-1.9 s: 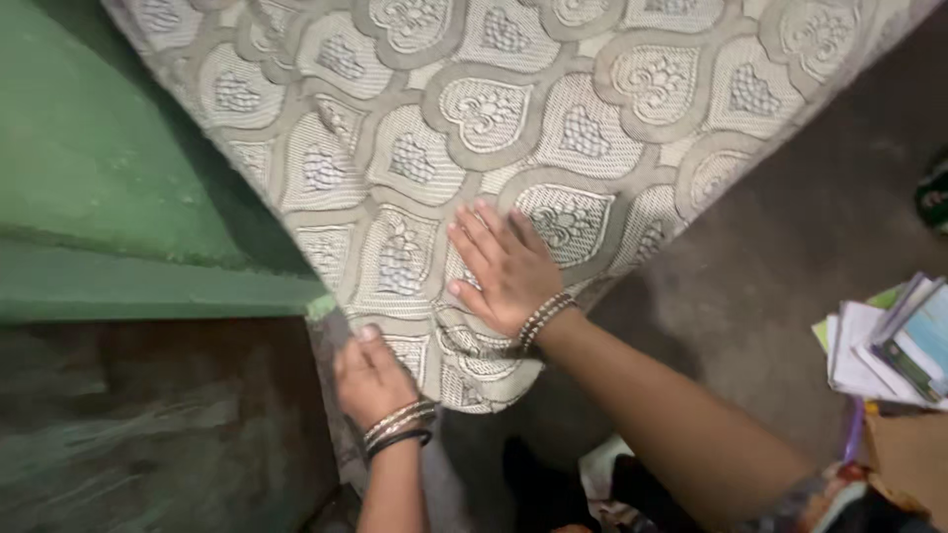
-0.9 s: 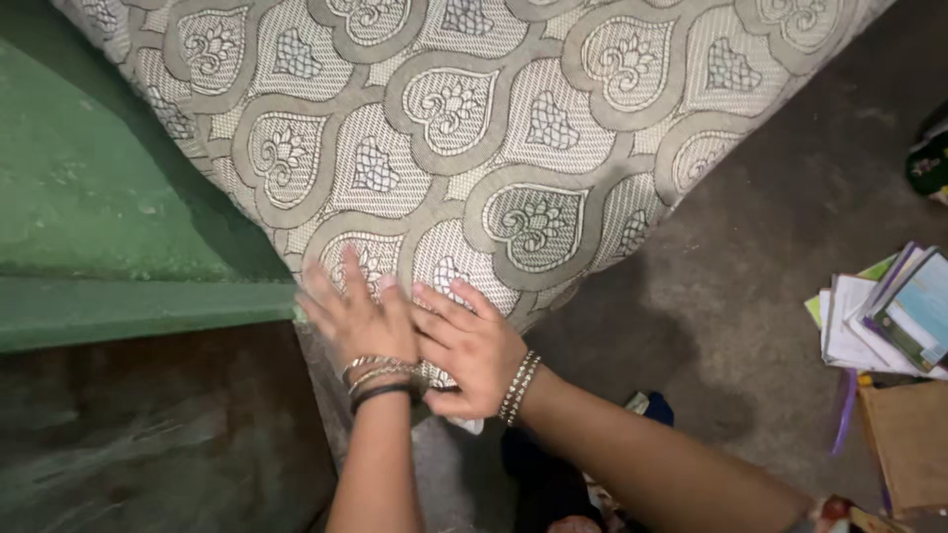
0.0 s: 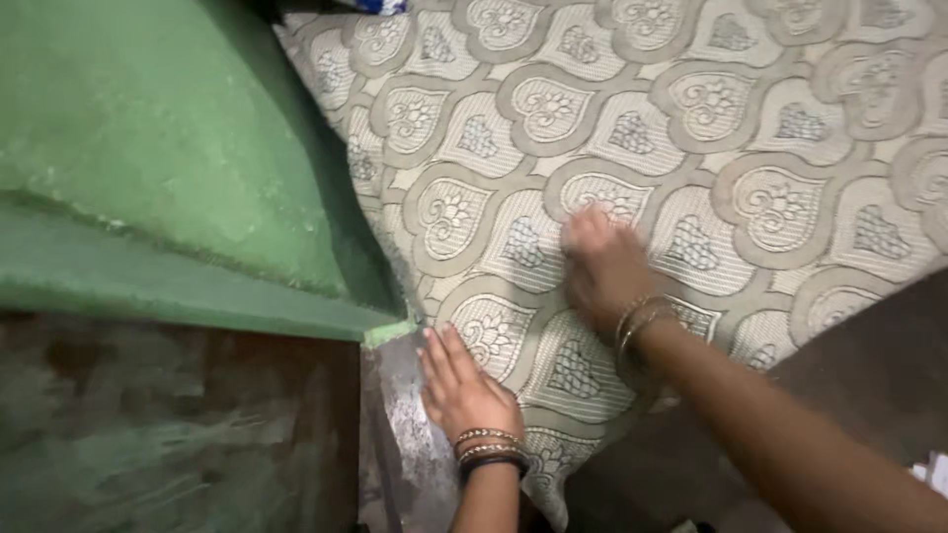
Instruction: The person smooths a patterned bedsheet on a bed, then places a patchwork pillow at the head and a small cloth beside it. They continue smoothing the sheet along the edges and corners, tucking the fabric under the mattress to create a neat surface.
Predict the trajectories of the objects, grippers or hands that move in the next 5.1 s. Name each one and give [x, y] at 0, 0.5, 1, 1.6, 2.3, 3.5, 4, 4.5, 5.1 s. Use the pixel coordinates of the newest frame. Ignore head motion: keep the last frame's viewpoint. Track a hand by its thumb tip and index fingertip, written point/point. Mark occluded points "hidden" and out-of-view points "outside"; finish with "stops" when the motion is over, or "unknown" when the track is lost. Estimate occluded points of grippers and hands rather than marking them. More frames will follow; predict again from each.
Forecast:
grey heart-patterned bedsheet: [607, 192] [603, 146] [567, 100] [519, 81] [509, 52] [525, 43] [513, 35] [524, 17] outside
left hand: [480, 376]/[439, 330] [476, 374]/[433, 336] [434, 295]/[416, 281] [383, 163]/[358, 165] [340, 104]/[353, 122] [299, 75]/[292, 79] [292, 61]/[301, 67] [340, 38]/[324, 38] [356, 79]/[319, 73]
right hand: [551, 287]/[554, 238] [438, 331]/[420, 286] [480, 264]/[457, 241] [420, 108]/[418, 67] [374, 126]/[373, 85] [370, 131]/[368, 83] [371, 131]/[367, 82] [380, 140]/[380, 97] [379, 133]/[369, 85]

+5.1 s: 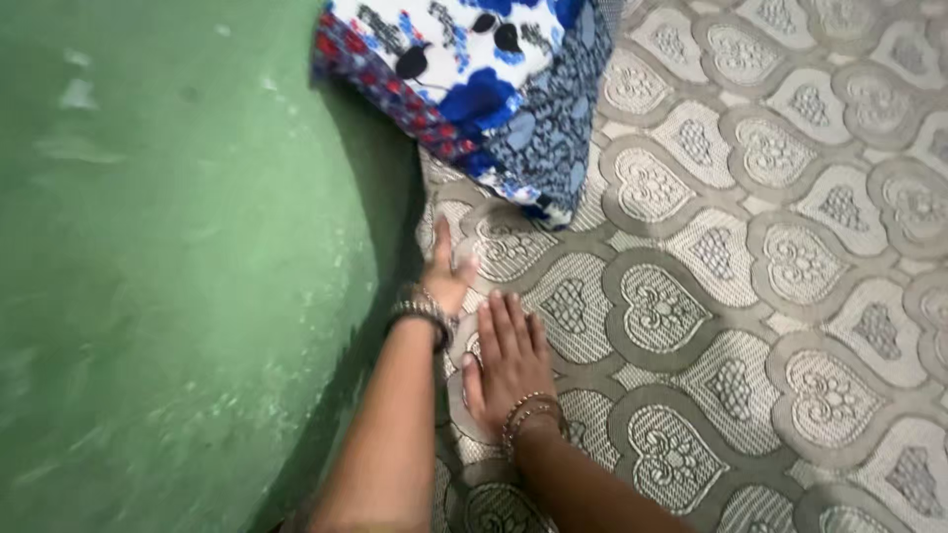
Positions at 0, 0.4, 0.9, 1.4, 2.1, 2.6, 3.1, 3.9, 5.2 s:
grey heart-patterned bedsheet: [711, 296] [753, 278] [732, 272] [795, 117] stops
blue floral patchwork pillow: [474, 89] [474, 89] [474, 89] [474, 89] outside outside outside [476, 83] [517, 130]
left hand: [476, 257]/[439, 216] [485, 329]/[448, 298] [483, 339]/[447, 298] [490, 337]/[443, 301] [503, 90]/[470, 83] [652, 126]/[621, 54] [480, 176]/[434, 154] [402, 207]/[369, 196] [330, 225]/[357, 217]
right hand: [472, 359]/[489, 299] [483, 355]/[487, 302] [512, 350]/[533, 286] [494, 358]/[494, 310] [548, 291]/[562, 268] outside outside outside [662, 37]/[646, 93]

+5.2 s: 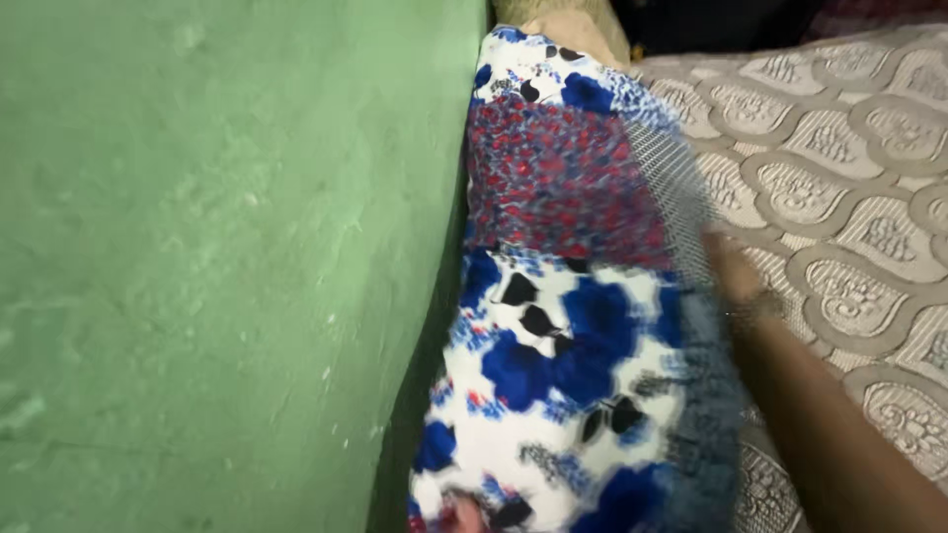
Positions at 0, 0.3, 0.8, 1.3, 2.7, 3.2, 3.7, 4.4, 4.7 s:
grey heart-patterned bedsheet: [829, 237] [829, 237] [829, 237] [829, 237] [829, 237] [829, 237] [829, 237] outside hidden
blue floral patchwork pillow: [578, 289] [634, 369] [629, 366] [624, 358] [656, 374] [632, 370] [628, 380] stops
small beige cloth: [570, 33] [571, 145] [593, 158] [586, 170] [586, 170] [586, 170] [586, 170] hidden hidden
left hand: [418, 443]/[437, 412] [441, 439]/[439, 427] [548, 340]/[506, 350] [565, 246]/[508, 203] [584, 156]/[556, 153] [583, 243]/[569, 208] [656, 500]/[569, 366] outside outside
right hand: [717, 214]/[705, 247] [758, 269]/[764, 276] [711, 280]/[746, 281] [622, 205]/[649, 163] unknown

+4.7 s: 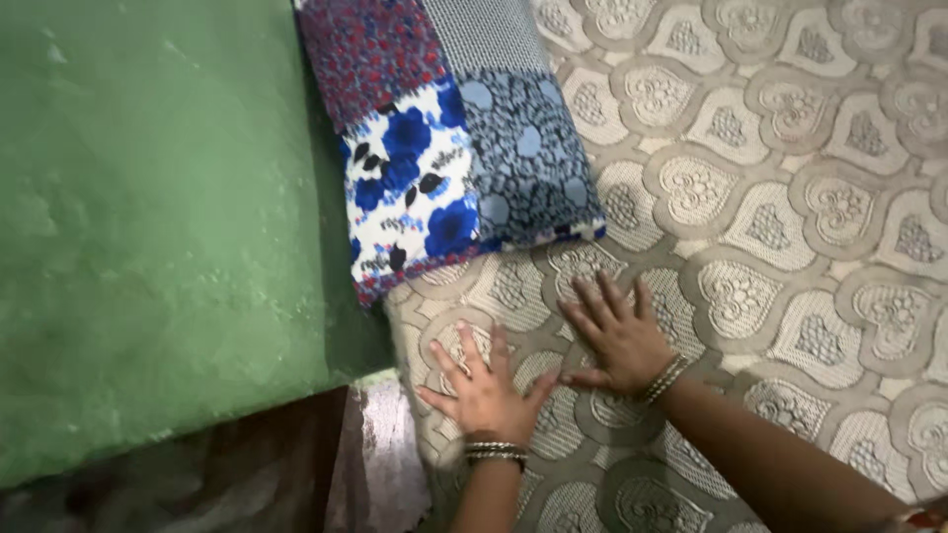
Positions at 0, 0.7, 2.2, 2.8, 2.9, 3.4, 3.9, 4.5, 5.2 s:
grey heart-patterned bedsheet: [726, 252] [903, 265] outside [900, 207] [882, 225] [839, 245] [852, 255] [899, 175] [916, 206]
left hand: [557, 373]/[495, 316] [596, 439]/[536, 408] [947, 386]/[924, 324] [885, 373]/[852, 319] [931, 367]/[917, 310] [851, 370]/[813, 322] [871, 342]/[813, 317] outside [908, 480]/[919, 400]
right hand: [562, 378]/[563, 292] outside/[683, 501] outside [888, 329]/[904, 268] [929, 318]/outside [838, 325]/[848, 272] outside outside outside

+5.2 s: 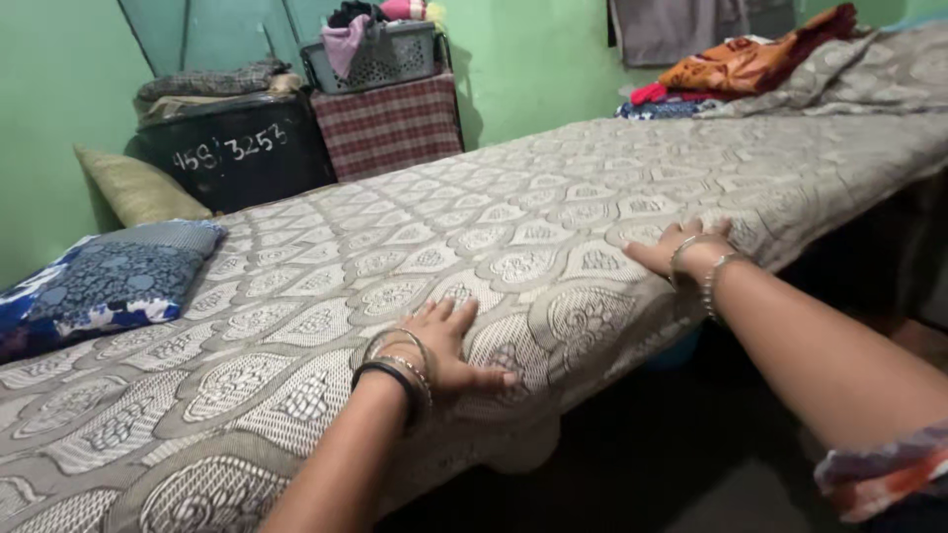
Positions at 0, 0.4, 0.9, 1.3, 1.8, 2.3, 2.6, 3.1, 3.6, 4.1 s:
grey heart-patterned bedsheet: [489, 252] [460, 275] [440, 273] [401, 291] [424, 315] [434, 309] [456, 278] [360, 321] [162, 439] [99, 488]
left hand: [515, 385]/[470, 302] [500, 407]/[437, 322] [456, 365]/[434, 344] [455, 380]/[428, 346] [483, 414]/[442, 367] [478, 419]/[447, 371] [333, 362]/[298, 338] [269, 490]/[210, 448] outside outside
right hand: [619, 249]/[672, 231] [587, 277]/[606, 266] [470, 354]/[463, 318] [522, 388]/[517, 319] [523, 386]/[522, 324] [508, 410]/[501, 357] [363, 354]/[355, 312] [288, 504]/[282, 411] outside outside

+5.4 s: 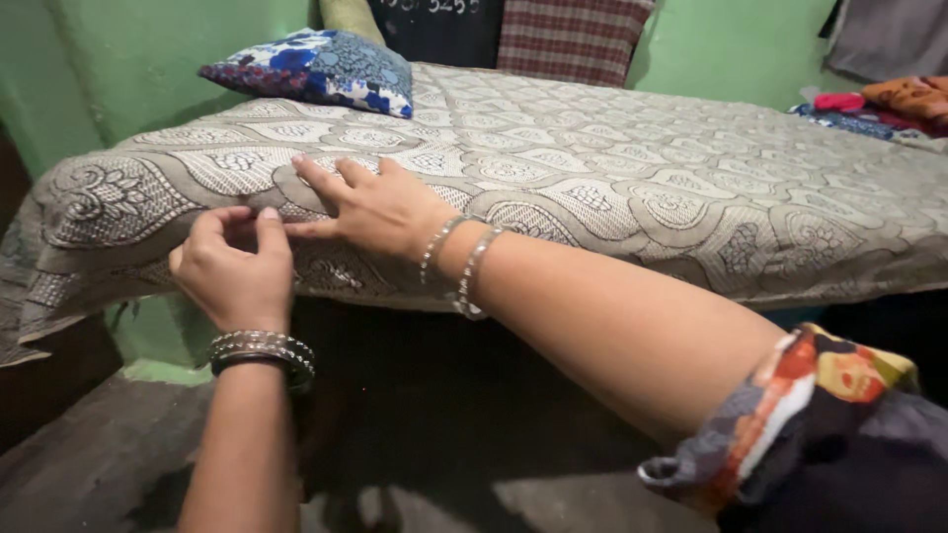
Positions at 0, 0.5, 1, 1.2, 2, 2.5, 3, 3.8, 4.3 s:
grey heart-patterned bedsheet: [533, 170] [570, 164] [574, 140] [571, 137] [485, 106] [462, 113] [395, 107] [380, 125] [450, 199]
left hand: [268, 216]/[247, 216] [252, 213]/[241, 219] [286, 207]/[248, 181] [273, 206]/[235, 181] [215, 187]/[164, 152] [201, 198]/[170, 180] [131, 195]/[85, 176] [15, 192]/outside [279, 183]/[227, 124]
right hand: [346, 225]/[282, 231] [323, 219]/[268, 213] [313, 170]/[249, 161] [296, 198]/[234, 169] [272, 172]/[207, 155] [223, 137]/[185, 132] [162, 144]/[101, 149] [110, 168]/[48, 170] [366, 185]/[280, 97]

